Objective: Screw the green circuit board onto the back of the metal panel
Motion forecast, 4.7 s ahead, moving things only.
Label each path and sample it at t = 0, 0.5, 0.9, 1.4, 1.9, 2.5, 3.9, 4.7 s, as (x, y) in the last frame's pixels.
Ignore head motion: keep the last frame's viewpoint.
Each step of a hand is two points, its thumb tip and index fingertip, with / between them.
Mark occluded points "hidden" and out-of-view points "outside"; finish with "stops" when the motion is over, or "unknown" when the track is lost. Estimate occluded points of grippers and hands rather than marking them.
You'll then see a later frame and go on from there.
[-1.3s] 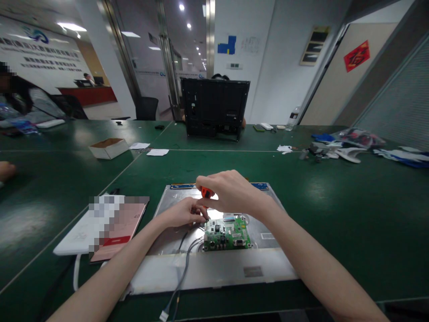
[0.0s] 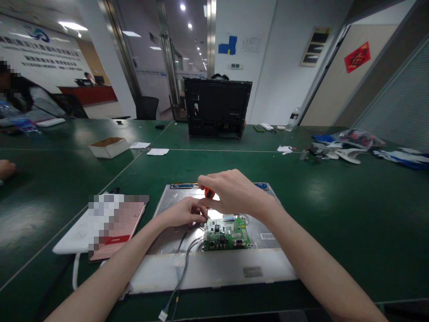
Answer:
right hand: (202, 200)/(206, 194) (204, 200)/(203, 193) (208, 202)/(200, 193) (207, 203)/(197, 191) (207, 202)/(196, 189) (208, 202)/(199, 189) stops

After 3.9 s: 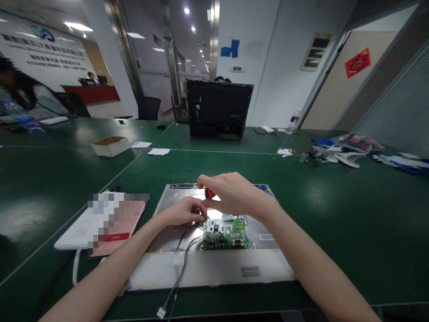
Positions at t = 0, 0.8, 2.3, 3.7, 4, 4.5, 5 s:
right hand: (206, 200)/(201, 190) (207, 202)/(200, 191) (206, 202)/(203, 197) (200, 199)/(203, 193) (205, 206)/(197, 198) (206, 209)/(199, 199) (202, 202)/(203, 195)

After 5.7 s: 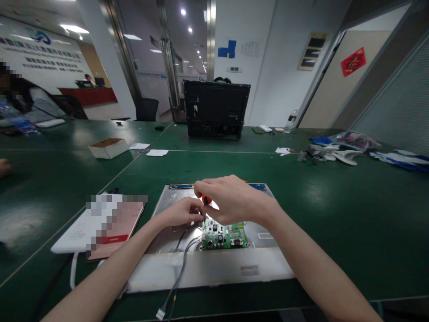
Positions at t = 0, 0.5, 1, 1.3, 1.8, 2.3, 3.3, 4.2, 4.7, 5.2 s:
right hand: (204, 207)/(202, 200) (203, 206)/(204, 199) (200, 203)/(204, 197) (205, 210)/(201, 200) (201, 207)/(198, 199) (200, 202)/(203, 197) (199, 201)/(199, 194) (200, 200)/(201, 194) (198, 199)/(202, 191) (200, 195)/(199, 191)

